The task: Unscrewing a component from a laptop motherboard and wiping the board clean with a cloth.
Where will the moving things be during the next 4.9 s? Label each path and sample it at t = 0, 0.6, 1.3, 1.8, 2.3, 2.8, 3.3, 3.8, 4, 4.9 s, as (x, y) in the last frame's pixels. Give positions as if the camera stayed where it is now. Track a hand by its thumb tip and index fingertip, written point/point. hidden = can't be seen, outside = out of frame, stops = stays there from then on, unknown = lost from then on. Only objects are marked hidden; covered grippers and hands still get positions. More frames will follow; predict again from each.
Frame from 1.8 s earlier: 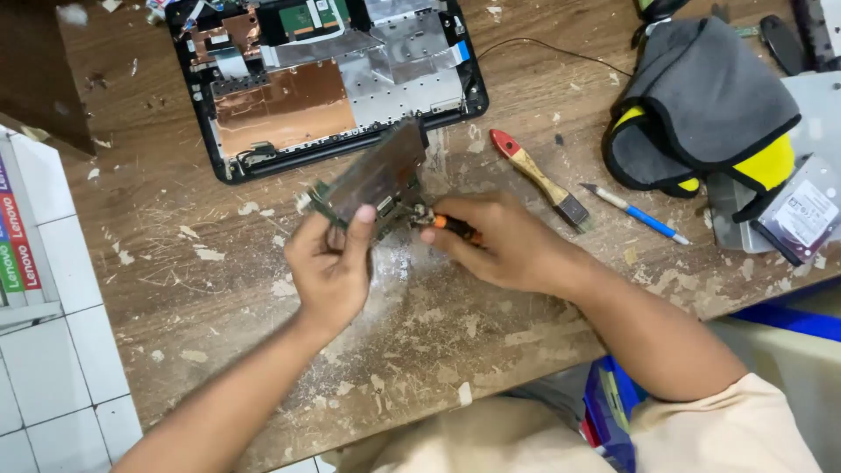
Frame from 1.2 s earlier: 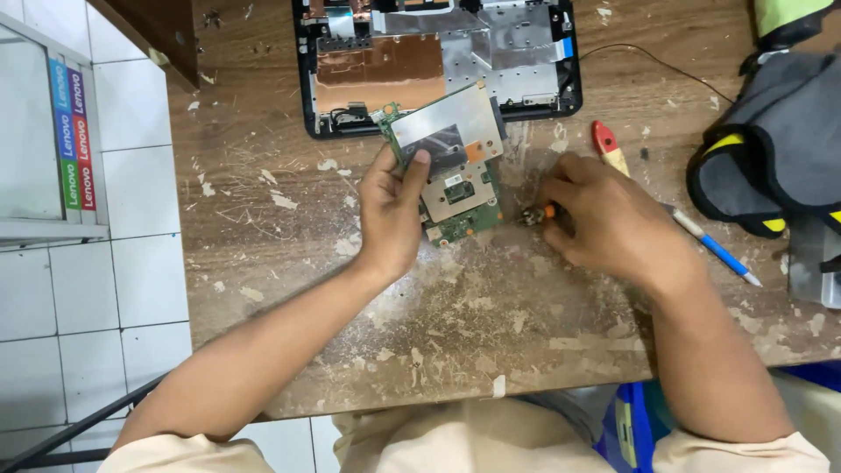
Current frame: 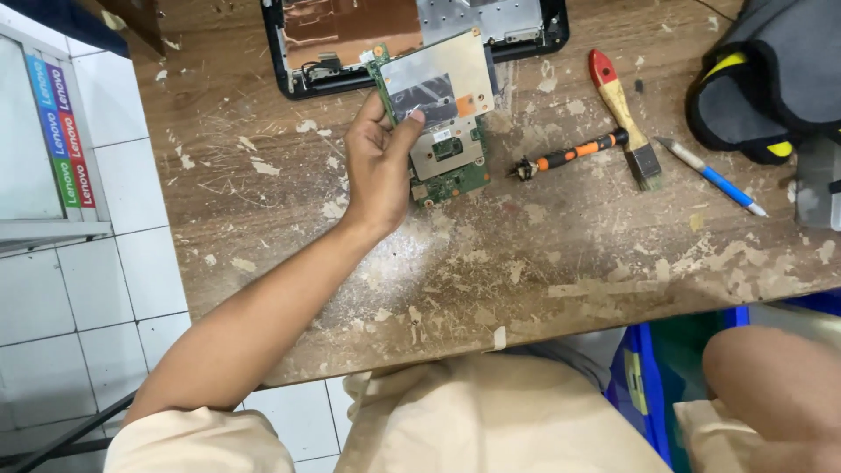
green laptop motherboard with metal shields: (438, 118) (433, 116) (450, 160) (468, 204) (465, 201) (459, 207) stops
gray and yellow cloth: (769, 85) (769, 85) (769, 85) (764, 64) (606, 211) (571, 211) (593, 207) (591, 205) (597, 211) (584, 210)
left hand: (412, 118)/(414, 104) (423, 118)/(420, 97) (442, 129)/(416, 77) (443, 138)/(440, 124) (446, 142)/(437, 127) (451, 193)/(452, 151) (449, 180)/(446, 153) (455, 172)/(450, 150) (460, 191)/(456, 145) (459, 189)/(459, 147)

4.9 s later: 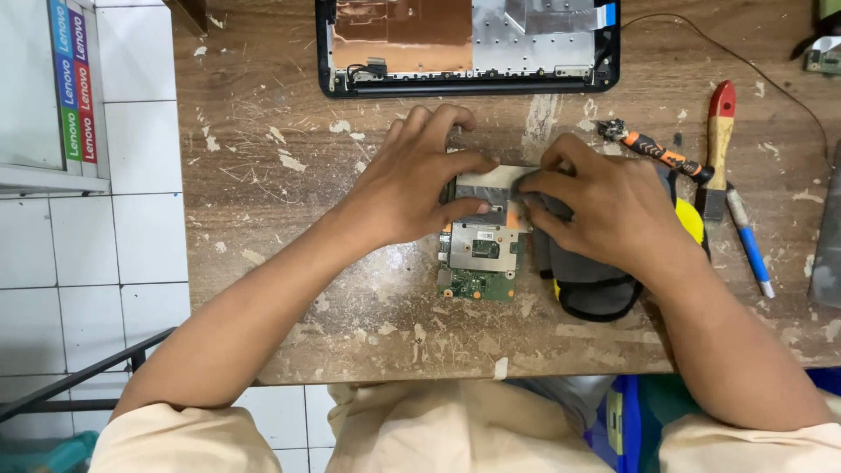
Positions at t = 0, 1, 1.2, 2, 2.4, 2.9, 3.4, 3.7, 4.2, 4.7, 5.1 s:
green laptop motherboard with metal shields: (481, 230) (481, 230) (485, 229) (515, 227) (501, 233) (493, 227) (494, 228) (491, 227) (485, 225) (490, 225) (492, 225)
gray and yellow cloth: (602, 252) (611, 261) (632, 261) (652, 253) (636, 263) (630, 269) (621, 268) (623, 275) (614, 276) (620, 288) (632, 291)
left hand: (484, 214)/(490, 172) (484, 214)/(495, 170) (484, 217)/(496, 173) (484, 276)/(527, 178) (500, 288)/(531, 169) (491, 280)/(524, 180) (492, 280)/(522, 180) (492, 282)/(523, 177) (493, 282)/(525, 184) (489, 284)/(521, 190) (491, 269)/(525, 187)
right hand: (527, 199)/(526, 184) (535, 223)/(528, 215) (525, 219)/(521, 206) (540, 221)/(535, 181) (538, 216)/(535, 190) (549, 252)/(533, 236) (537, 225)/(533, 205) (533, 257)/(526, 240) (503, 260)/(497, 252) (525, 286)/(520, 267) (562, 288)/(547, 272)

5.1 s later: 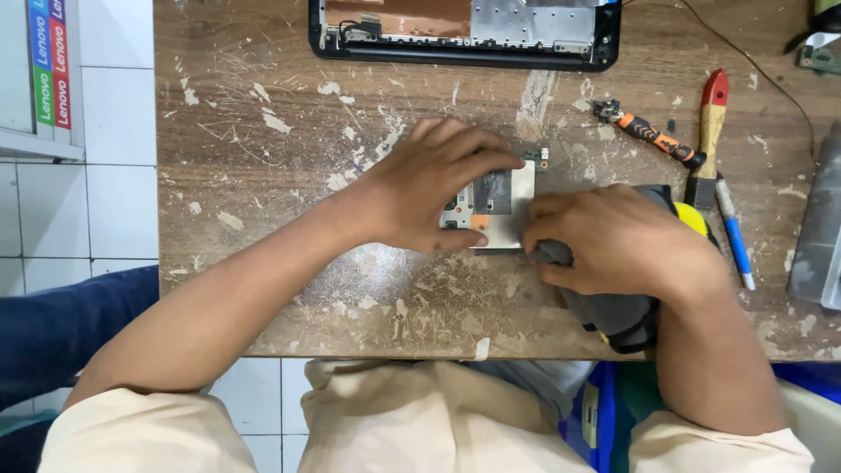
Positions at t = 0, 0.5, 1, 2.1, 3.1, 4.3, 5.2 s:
green laptop motherboard with metal shields: (484, 202) (485, 201) (483, 197) (496, 150) (470, 171) (493, 171) (491, 167)
gray and yellow cloth: (620, 276) (613, 260) (613, 257) (616, 258) (586, 241) (629, 234) (630, 234)
left hand: (480, 248)/(519, 165) (479, 221)/(515, 166) (474, 214)/(491, 127) (459, 177)/(512, 149) (486, 139)/(475, 143) (484, 180)/(473, 181) (470, 181)/(452, 174)
right hand: (551, 270)/(536, 255) (536, 231)/(540, 210) (564, 205)/(567, 179) (574, 191)/(578, 161) (522, 164)/(525, 155) (534, 247)/(561, 243) (534, 253)/(545, 239)

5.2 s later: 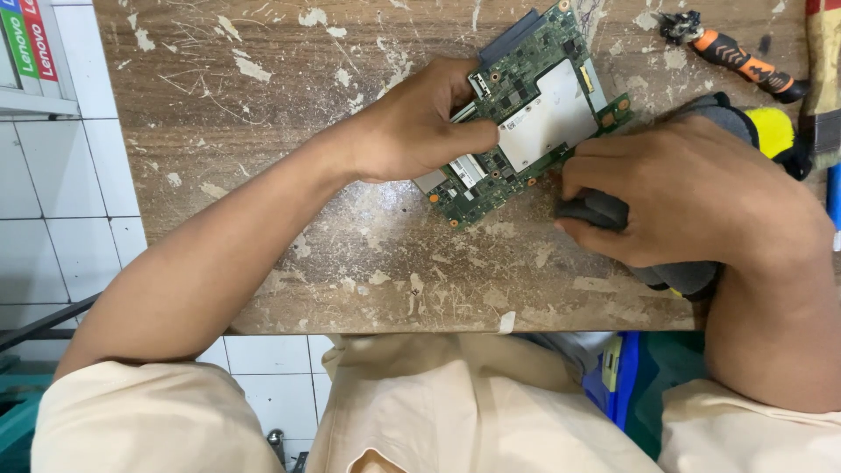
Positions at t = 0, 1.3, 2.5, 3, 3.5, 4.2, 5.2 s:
green laptop motherboard with metal shields: (522, 118) (497, 135) (502, 130) stops
gray and yellow cloth: (696, 197) (638, 208) (635, 223) (644, 215) (647, 225) (639, 216) (625, 233)
left hand: (495, 136)/(472, 129) (511, 96)/(528, 58) (497, 91)/(512, 101) (501, 87)/(489, 55) (507, 135)/(505, 62) (503, 112)/(517, 115) (498, 121)/(510, 64)
right hand: (570, 221)/(584, 201) (534, 132)/(543, 124) (521, 150)/(523, 142) (551, 119)/(562, 114) (539, 152)/(537, 149) (560, 117)/(571, 103) (513, 168)/(512, 160)

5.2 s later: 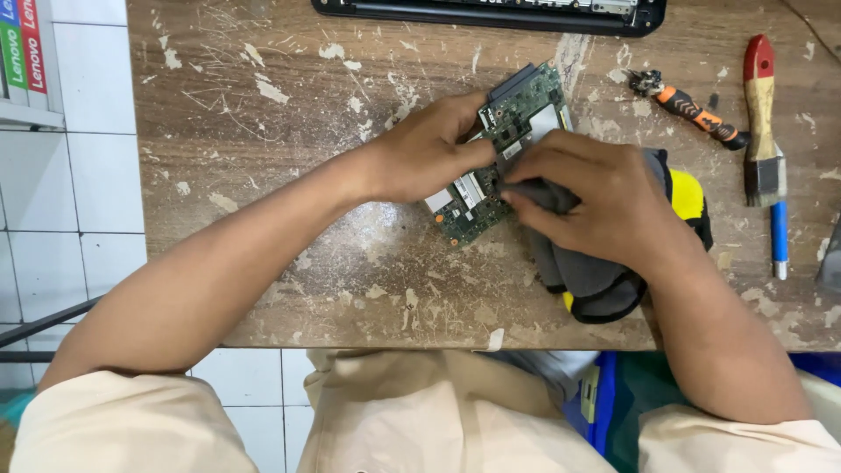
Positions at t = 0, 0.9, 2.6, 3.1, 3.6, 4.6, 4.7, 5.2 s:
green laptop motherboard with metal shields: (497, 155) (494, 157) (477, 173) (477, 173) (477, 173) (503, 148) (513, 156) (507, 196)
gray and yellow cloth: (607, 250) (624, 238) (652, 248) (650, 236) (646, 243) (649, 239) (662, 243) (663, 253)
right hand: (508, 190)/(508, 183) (544, 150)/(548, 140) (544, 188)/(538, 171) (541, 181)/(540, 167) (545, 180)/(538, 167) (583, 147)/(584, 131) (602, 151)/(597, 128) (549, 194)/(547, 185)

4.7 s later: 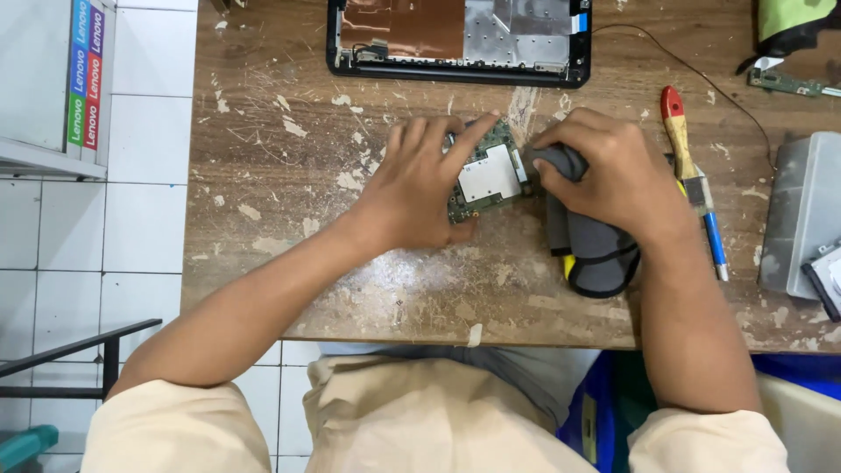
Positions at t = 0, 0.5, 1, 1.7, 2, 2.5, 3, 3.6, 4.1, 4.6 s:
green laptop motherboard with metal shields: (480, 173) (476, 205) (477, 205) (476, 203) (477, 203) (477, 200) (483, 204) (481, 203) (483, 207) (488, 209)
gray and yellow cloth: (598, 234) (599, 241) (597, 240) (600, 228) (598, 226) (592, 234) (590, 221) (590, 228) (593, 224) (604, 214)
left hand: (476, 235)/(493, 110) (455, 247)/(509, 154) (476, 250)/(509, 145) (474, 247)/(503, 145) (478, 249)/(500, 146) (478, 247)/(500, 145) (485, 258)/(511, 151) (486, 261)/(511, 149) (483, 259)/(510, 147) (486, 260)/(505, 134)
right hand: (544, 163)/(537, 145) (506, 199)/(504, 192) (510, 201)/(502, 190) (500, 199)/(504, 191) (501, 192)/(508, 184) (496, 212)/(489, 207) (484, 204)/(485, 205) (484, 217)/(485, 212) (491, 231)/(491, 227) (512, 217)/(510, 221)

